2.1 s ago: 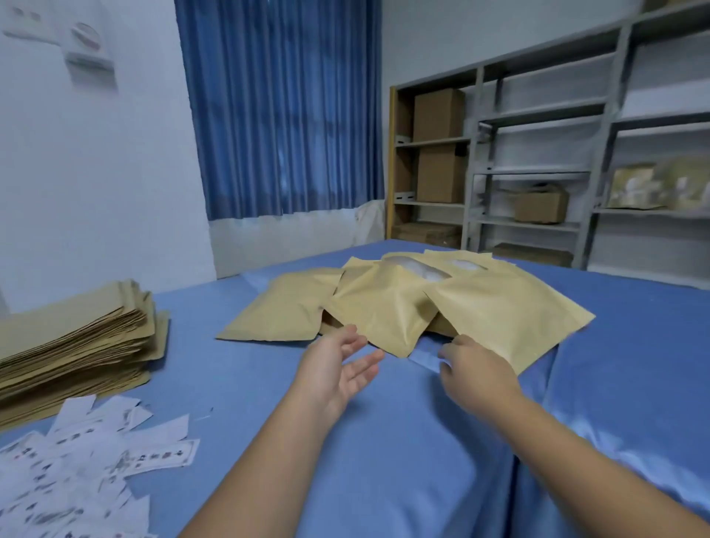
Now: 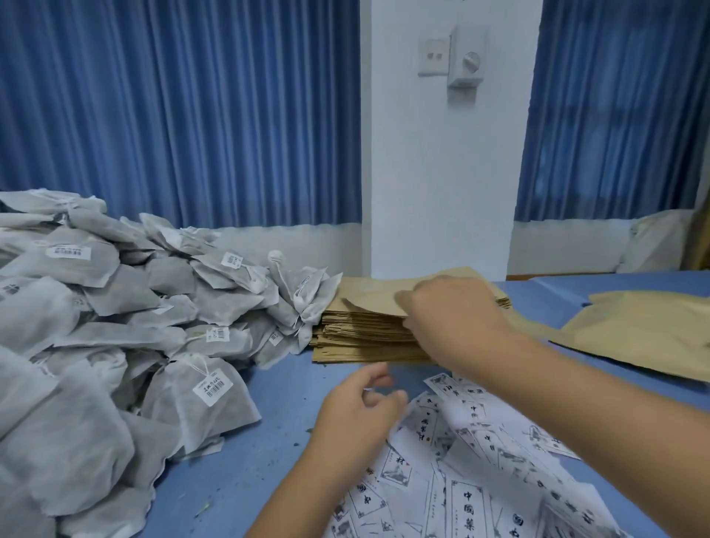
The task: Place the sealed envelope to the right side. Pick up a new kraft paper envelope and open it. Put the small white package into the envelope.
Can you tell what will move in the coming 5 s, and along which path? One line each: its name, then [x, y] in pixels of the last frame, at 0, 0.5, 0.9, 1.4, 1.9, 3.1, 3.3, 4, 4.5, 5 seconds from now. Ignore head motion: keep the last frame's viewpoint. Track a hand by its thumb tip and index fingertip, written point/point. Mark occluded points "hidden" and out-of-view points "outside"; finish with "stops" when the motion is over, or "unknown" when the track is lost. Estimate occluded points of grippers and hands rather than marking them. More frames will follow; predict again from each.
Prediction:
kraft paper envelope: [405, 292] [387, 328] [365, 326] [369, 326] [366, 325] [369, 333] [391, 328] [421, 327] [447, 324] [449, 330]
white sachet with barcode tag: [200, 399] [200, 399] [200, 399] [200, 399] [200, 399] [200, 399] [200, 399] [224, 404] [311, 329] [303, 338]
small white sachet: hidden hidden hidden hidden hidden hidden hidden hidden [342, 396] [341, 444]
right hand: [414, 311]/[412, 313] [283, 354]/[303, 358] [340, 385]/[324, 369] [358, 363]/[348, 364] [344, 357]/[345, 370] [383, 333]/[362, 329] [399, 331]/[382, 338] [409, 323]/[393, 330] [400, 328]/[373, 327] [394, 331]/[372, 324]

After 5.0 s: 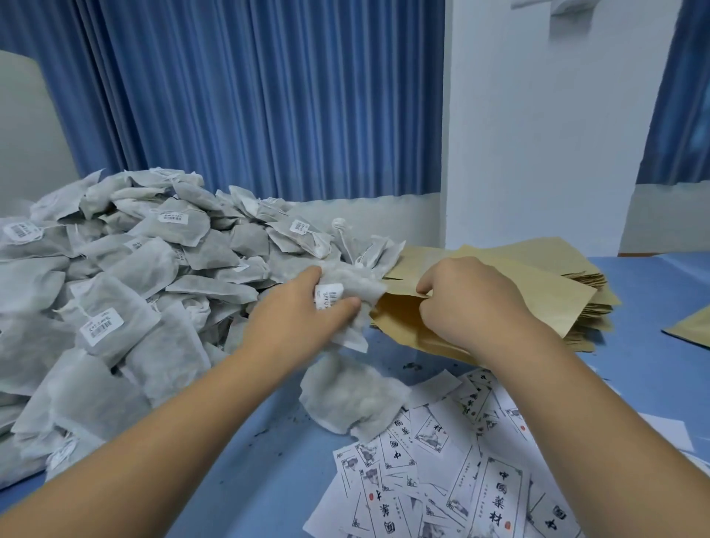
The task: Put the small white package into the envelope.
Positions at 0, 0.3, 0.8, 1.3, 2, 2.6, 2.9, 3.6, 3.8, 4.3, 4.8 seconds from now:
kraft paper envelope: [488, 297] [492, 296] [497, 298] [493, 291] [471, 296] [468, 295] [466, 299] [467, 300] [469, 301] [451, 276] [486, 282]
white sachet with barcode tag: [338, 296] [359, 282] [403, 306] [436, 317] [421, 315] [422, 313] [418, 316] [419, 315] [420, 317] hidden hidden
small white sachet: [349, 396] [349, 396] [349, 396] [349, 396] [349, 396] [349, 396] [349, 396] [370, 380] [366, 351] [429, 321] hidden
small white sachet: hidden hidden [261, 340] [261, 340] [282, 345] [314, 332] [370, 377] [363, 356] [358, 320] [426, 305] hidden
left hand: [358, 296]/[322, 301] [370, 288]/[348, 277] [418, 312]/[397, 287] [444, 325]/[432, 324] [277, 342]/[280, 328] [284, 345]/[292, 337] [361, 387]/[351, 382] [348, 385]/[345, 373] [344, 362]/[353, 325] [435, 306]/[420, 298] [461, 316]/[450, 283]
right hand: [439, 298]/[418, 290] [443, 298]/[421, 292] [434, 286]/[420, 297] [448, 268]/[438, 279] [444, 274]/[427, 281] [448, 271]/[430, 278] [444, 276]/[428, 282] [442, 277]/[425, 280] [443, 280]/[425, 280] [448, 269]/[434, 276] [474, 237]/[461, 251]

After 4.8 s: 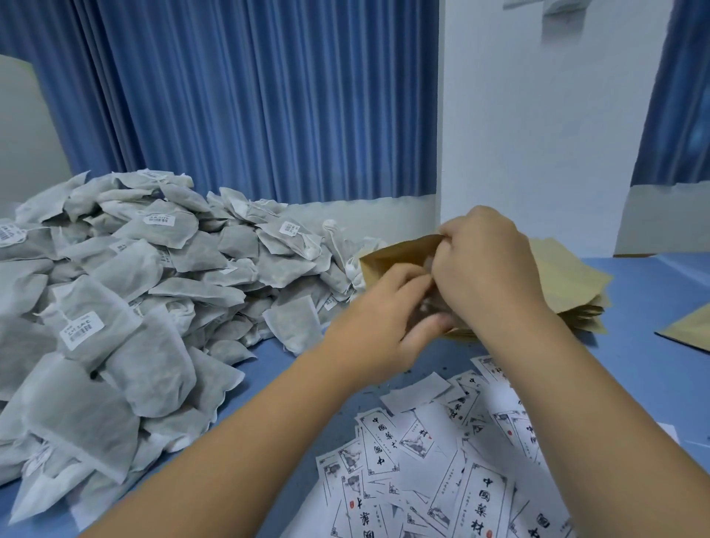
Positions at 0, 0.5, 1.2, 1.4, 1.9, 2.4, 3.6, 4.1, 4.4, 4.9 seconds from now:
kraft paper envelope: [472, 283] [483, 275] [461, 302] [460, 305] [453, 299] [463, 295] [453, 304] [457, 302] [449, 294] [470, 271]
small white sachet: hidden hidden [403, 333] [396, 337] [399, 331] [417, 322] [420, 321] [430, 310] [419, 312] hidden
small white sachet: hidden hidden [406, 313] [401, 317] [406, 310] [421, 302] [431, 308] [438, 300] [431, 303] hidden
small white sachet: [293, 324] [293, 324] [293, 324] [297, 318] [327, 330] [331, 307] [420, 285] [419, 278] [399, 280] hidden
left hand: [446, 318]/[437, 285] [416, 325]/[426, 308] [339, 323]/[345, 308] [313, 328]/[282, 310] [318, 366]/[324, 340] [327, 315]/[326, 309] [428, 272]/[427, 273] [406, 275]/[428, 267] [417, 265]/[441, 264] [448, 260]/[472, 275]
right hand: [459, 238]/[446, 252] [468, 241]/[463, 254] [441, 269]/[427, 274] [437, 276]/[424, 279] [443, 269]/[431, 271] [455, 265]/[440, 268] [439, 250]/[432, 264] [438, 244]/[438, 232] [448, 322]/[422, 296] [480, 291]/[475, 281]

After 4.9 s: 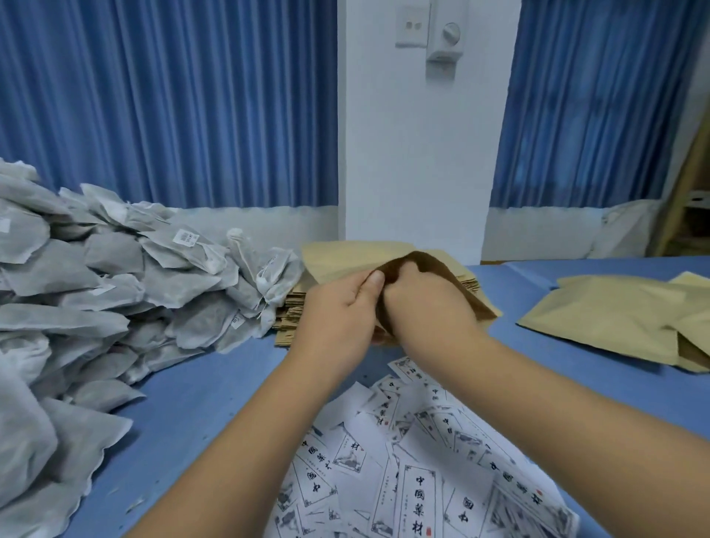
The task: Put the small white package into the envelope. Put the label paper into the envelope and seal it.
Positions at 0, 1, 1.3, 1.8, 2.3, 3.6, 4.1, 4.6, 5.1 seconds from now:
kraft paper envelope: [394, 283] [403, 312] [402, 312] [388, 306] [387, 300] [311, 437] [316, 475] [309, 438] [307, 448]
white printed label paper: hidden [425, 460] [446, 459] [414, 335] hidden hidden hidden hidden hidden
left hand: [375, 273]/[398, 287] [369, 294]/[389, 283] [369, 298]/[386, 284] [378, 293]/[391, 277] [383, 293]/[397, 279] [208, 499]/[272, 437] [286, 530]/[334, 470] outside/[303, 528] outside/[202, 535]
right hand: [401, 301]/[395, 292] [423, 453]/[405, 434] [441, 427]/[448, 432] [426, 340]/[429, 337] [391, 325]/[385, 323] [416, 470]/[402, 452] outside/[368, 493] [404, 494]/[400, 518] outside/[397, 509]

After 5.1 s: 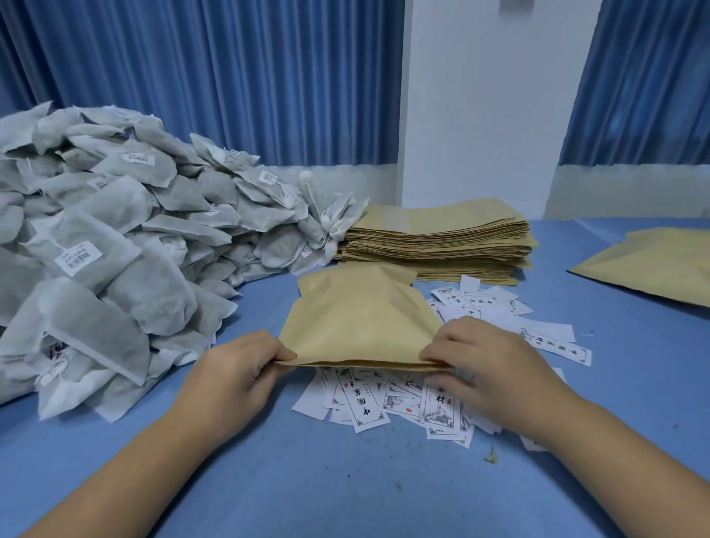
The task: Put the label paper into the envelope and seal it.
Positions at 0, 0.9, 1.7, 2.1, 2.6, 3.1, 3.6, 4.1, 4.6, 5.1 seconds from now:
kraft paper envelope: [359, 318] [375, 315] [374, 310] [364, 313] [365, 306] [401, 308] [569, 287] outside outside outside
left hand: [278, 364]/[289, 362] [318, 383]/[328, 377] [386, 370]/[379, 364] [401, 348]/[387, 357] [290, 317]/[291, 316] [340, 332]/[354, 326] [582, 276]/[595, 277] outside/[679, 231] [564, 269]/[579, 266] [343, 306]/[358, 301]
right hand: [430, 391]/[423, 365] [439, 364]/[431, 360] [429, 350]/[426, 353] [430, 355]/[433, 354] [451, 337]/[431, 319] [520, 358]/[480, 342] outside outside [707, 336]/[700, 341] [483, 273]/[468, 260]

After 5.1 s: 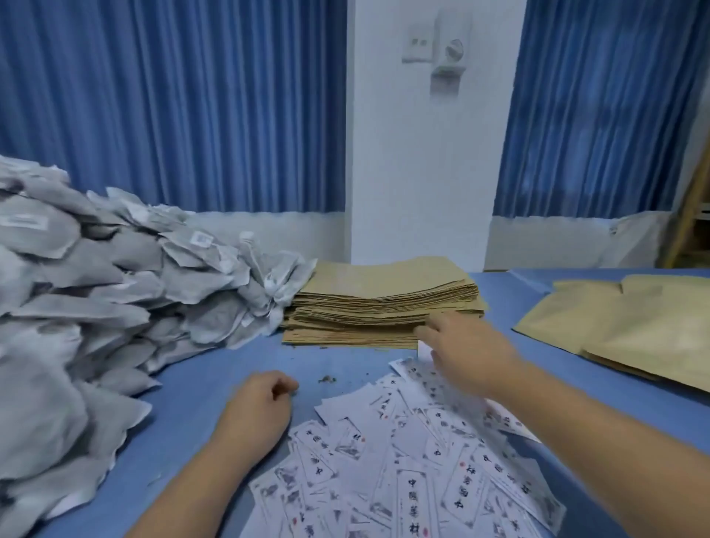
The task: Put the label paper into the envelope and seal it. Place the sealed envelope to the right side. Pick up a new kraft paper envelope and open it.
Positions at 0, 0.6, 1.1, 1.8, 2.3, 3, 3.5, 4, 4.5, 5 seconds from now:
kraft paper envelope: [383, 277] [375, 276] [374, 283] [373, 315] [350, 318] [356, 312] [350, 315] [342, 310] [341, 317] [332, 319]
left hand: [282, 395]/[300, 390] [290, 380]/[304, 373] [287, 374]/[298, 366] [385, 359]/[373, 360] [294, 326]/[325, 333] [313, 331]/[327, 336] [301, 352]/[314, 339] [304, 355]/[318, 333] [290, 364]/[300, 343] [282, 355]/[284, 349]
right hand: [434, 346]/[417, 330] [410, 333]/[415, 287] [437, 292]/[422, 297] [305, 285]/[308, 295] [287, 357]/[295, 342] [320, 349]/[312, 336] [297, 339]/[303, 344] [316, 331]/[315, 338] [286, 348]/[295, 350] [286, 351]/[278, 356]

